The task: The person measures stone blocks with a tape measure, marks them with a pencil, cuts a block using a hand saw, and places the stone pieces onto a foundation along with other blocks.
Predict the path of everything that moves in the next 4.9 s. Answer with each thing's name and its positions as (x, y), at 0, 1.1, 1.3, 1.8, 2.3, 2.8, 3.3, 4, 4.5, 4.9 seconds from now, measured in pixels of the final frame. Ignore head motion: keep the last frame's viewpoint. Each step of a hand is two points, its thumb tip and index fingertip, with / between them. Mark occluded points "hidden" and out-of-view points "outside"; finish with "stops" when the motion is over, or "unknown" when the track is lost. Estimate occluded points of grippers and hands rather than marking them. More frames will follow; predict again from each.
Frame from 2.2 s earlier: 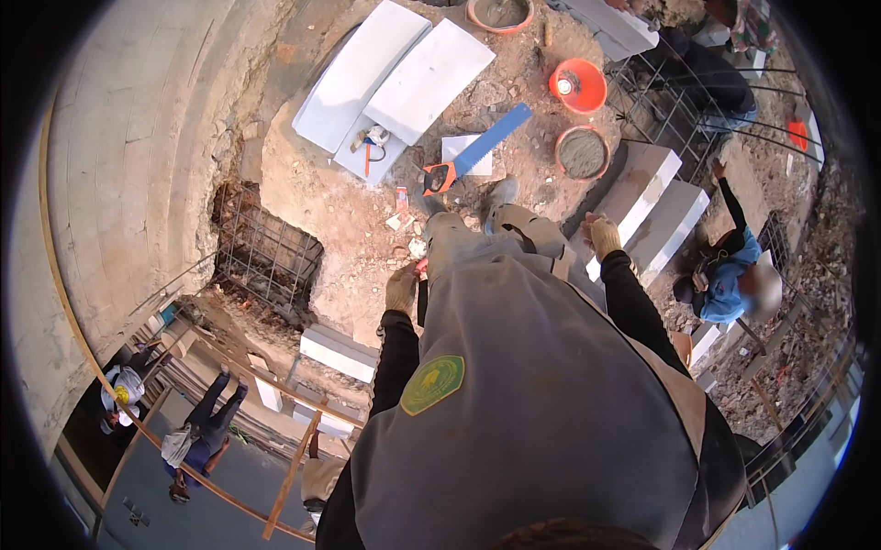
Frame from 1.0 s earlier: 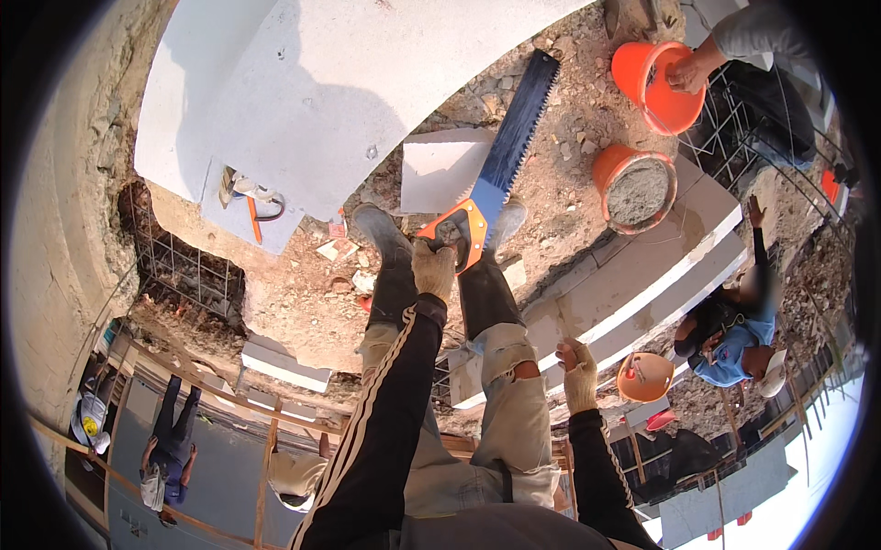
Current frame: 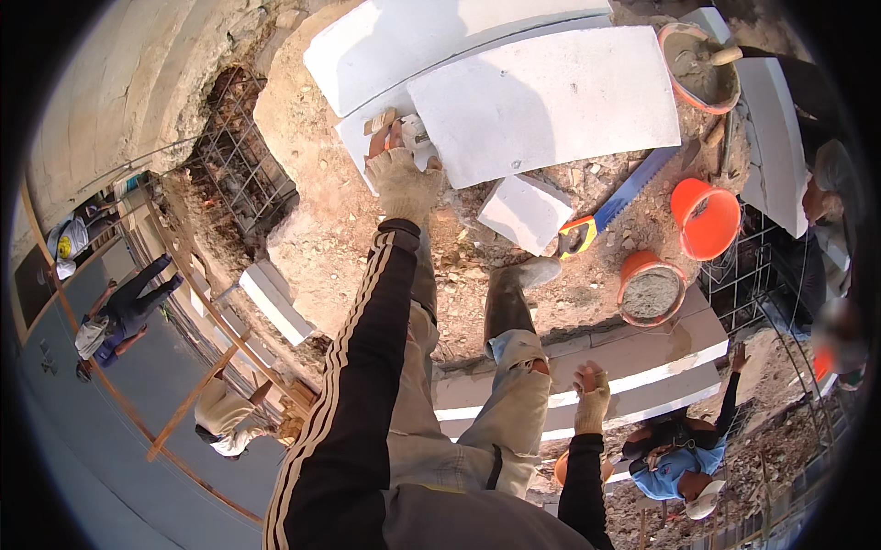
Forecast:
white tape measure: (413, 135) (166, 195) (127, 134) (81, 97) hidden hidden hidden hidden outside outside
left hand: (432, 159)/(400, 129) (178, 205)/(184, 167) (135, 135)/(143, 104) (85, 96)/(107, 76) unknown
right hand: (589, 370)/(588, 363) (201, 165)/(240, 152) (127, 132)/(155, 122) (77, 91)/(95, 83) unknown

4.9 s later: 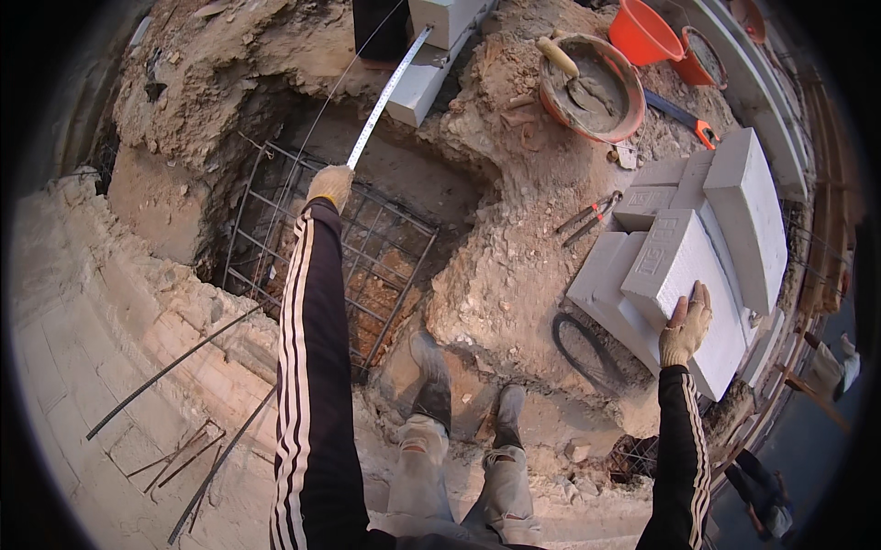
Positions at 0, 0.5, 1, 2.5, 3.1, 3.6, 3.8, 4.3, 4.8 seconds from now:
white tape measure: (339, 176) (339, 174) (333, 173) (353, 178) (367, 275) (514, 405) (559, 472) (670, 513) (762, 440)
left hand: (348, 176)/(345, 183) (341, 179)/(337, 179) (339, 179)/(337, 176) (358, 181)/(355, 178) (366, 257)/(371, 261) (520, 409)/(514, 383) (580, 461)/(568, 435) (693, 506)/(702, 488) (692, 363)/(694, 333)
right hand: (685, 297)/(700, 282) (687, 301)/(701, 285) (687, 301)/(702, 286) (698, 307)/(712, 291) (685, 298)/(700, 282) (676, 390)/(683, 362) (614, 471)/(600, 447) (679, 511)/(678, 500) (770, 433)/(764, 431)

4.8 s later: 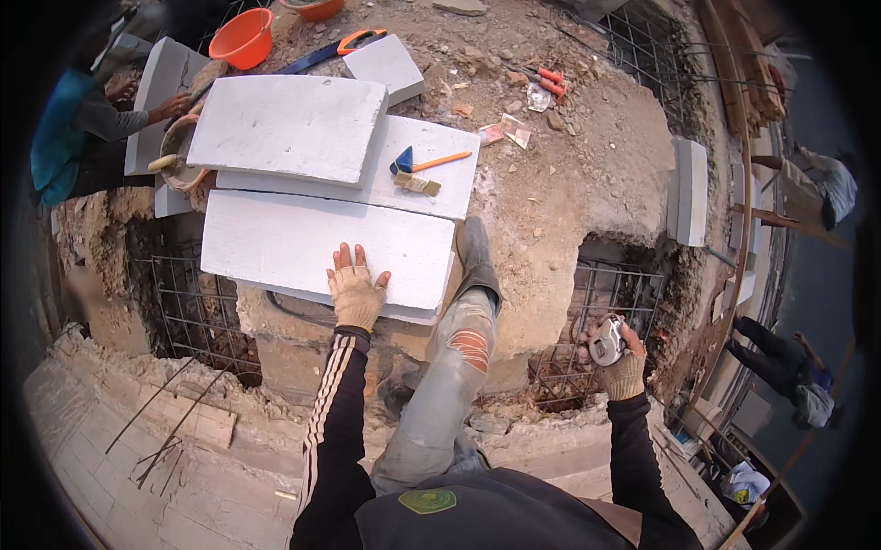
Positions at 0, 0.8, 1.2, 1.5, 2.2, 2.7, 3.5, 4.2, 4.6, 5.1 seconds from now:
white tape measure: (607, 342) (507, 42) (485, 61) (463, 81) (383, 168) (443, 143) outside outside outside (351, 80)
small square white block: (384, 69) (384, 69) (384, 70) (404, 64) (316, 99) (275, 100) stops
left hand: (386, 274)/(357, 245) (460, 93)/(453, 105) (402, 87)/(411, 101) (427, 77)/(423, 92) (287, 108)/(260, 109) (438, 140)/(446, 148) (299, 195)/(327, 203) (302, 167)/(314, 180) (301, 155)/(309, 170) (446, 152)/(439, 171)
right hand: (624, 326)/(603, 325) (485, 37)/(480, 35) (397, 55)/(388, 48) (440, 47)/(431, 35) (357, 128)/(365, 144) (474, 165)/(425, 142) outside outside outside (377, 82)/(349, 73)

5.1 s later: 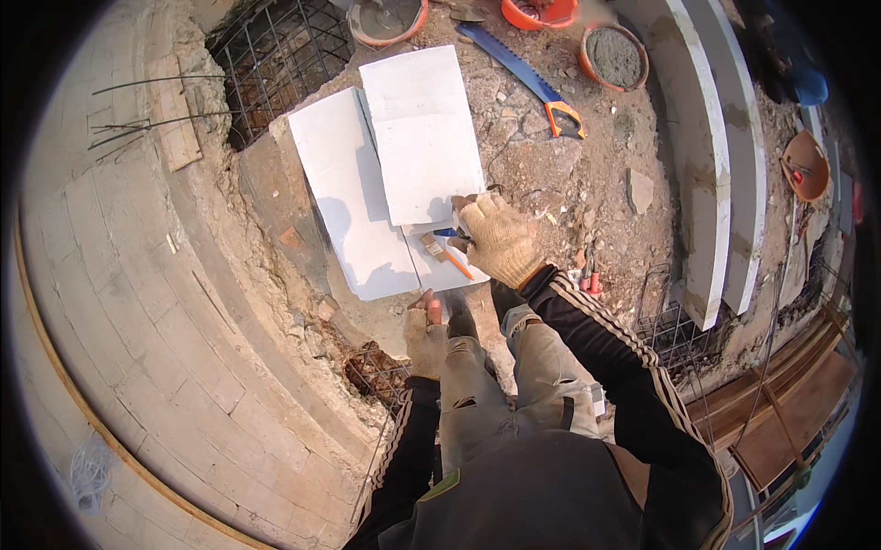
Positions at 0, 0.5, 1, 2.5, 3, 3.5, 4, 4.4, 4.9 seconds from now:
white tape measure: (468, 220) (455, 250) (353, 271) hidden hidden hidden hidden hidden hidden
left hand: (440, 303)/(432, 295) (400, 382)/(406, 387) (387, 391)/(391, 386) (370, 254)/(370, 250) (482, 281)/(482, 274) (574, 352)/(578, 340) (533, 389)/(530, 383) (646, 413)/(644, 411) (631, 457)/(632, 448)
right hand: (471, 242)/(473, 216) (476, 235)/(495, 212) (394, 248)/(406, 240) (524, 450)/(528, 448) (413, 389)/(413, 386) (439, 442)/(441, 440) (520, 526)/(519, 523) (533, 507)/(534, 504) (588, 492)/(584, 490)

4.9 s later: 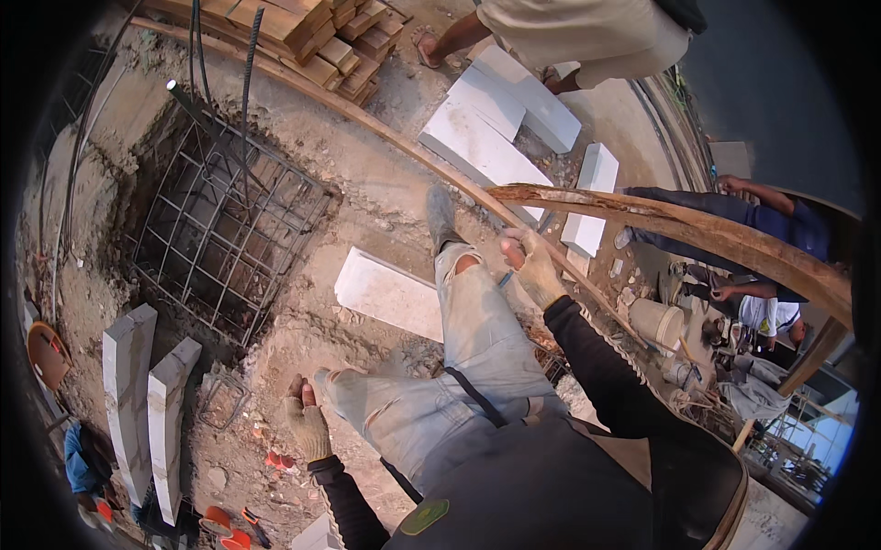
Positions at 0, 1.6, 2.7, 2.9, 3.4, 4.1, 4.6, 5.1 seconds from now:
rectangular white block with rough end: (524, 96) (509, 110) (489, 102) (423, 126) (288, 470) outside outside outside
left hand: (304, 389)/(297, 379) (473, 86)/(461, 75) (456, 116)/(430, 117) (377, 191)/(345, 196) outside outside outside outside
right hand: (505, 244)/(510, 235) (541, 118)/(541, 125) (559, 99)/(553, 97) (497, 93)/(492, 83) (233, 467)/(248, 441) outside outside outside

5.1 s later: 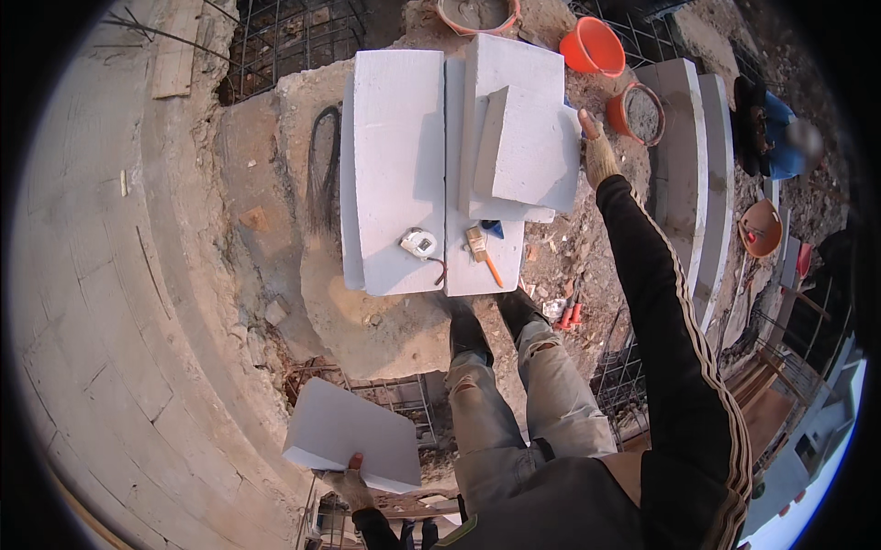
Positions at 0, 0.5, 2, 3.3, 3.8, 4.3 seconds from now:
white tape measure: (418, 243) (418, 243) (418, 243) (418, 243) (418, 243) (420, 295)
small square white block: (529, 151) (545, 182) (591, 257) (590, 245) stops
rectangular white block with rough end: (354, 434) (404, 447) (447, 347) (521, 160) (540, 153) (540, 153)
left hand: (358, 456)/(314, 451) (414, 469)/(359, 459) (459, 418)/(414, 348) (488, 155)/(467, 120) (418, 351)/(404, 346) (415, 343)/(403, 331)
right hand: (582, 111)/(579, 116) (589, 187)/(577, 182) (608, 242)/(619, 237) (610, 186)/(581, 186) (459, 272)/(468, 253) (425, 311)/(435, 289)

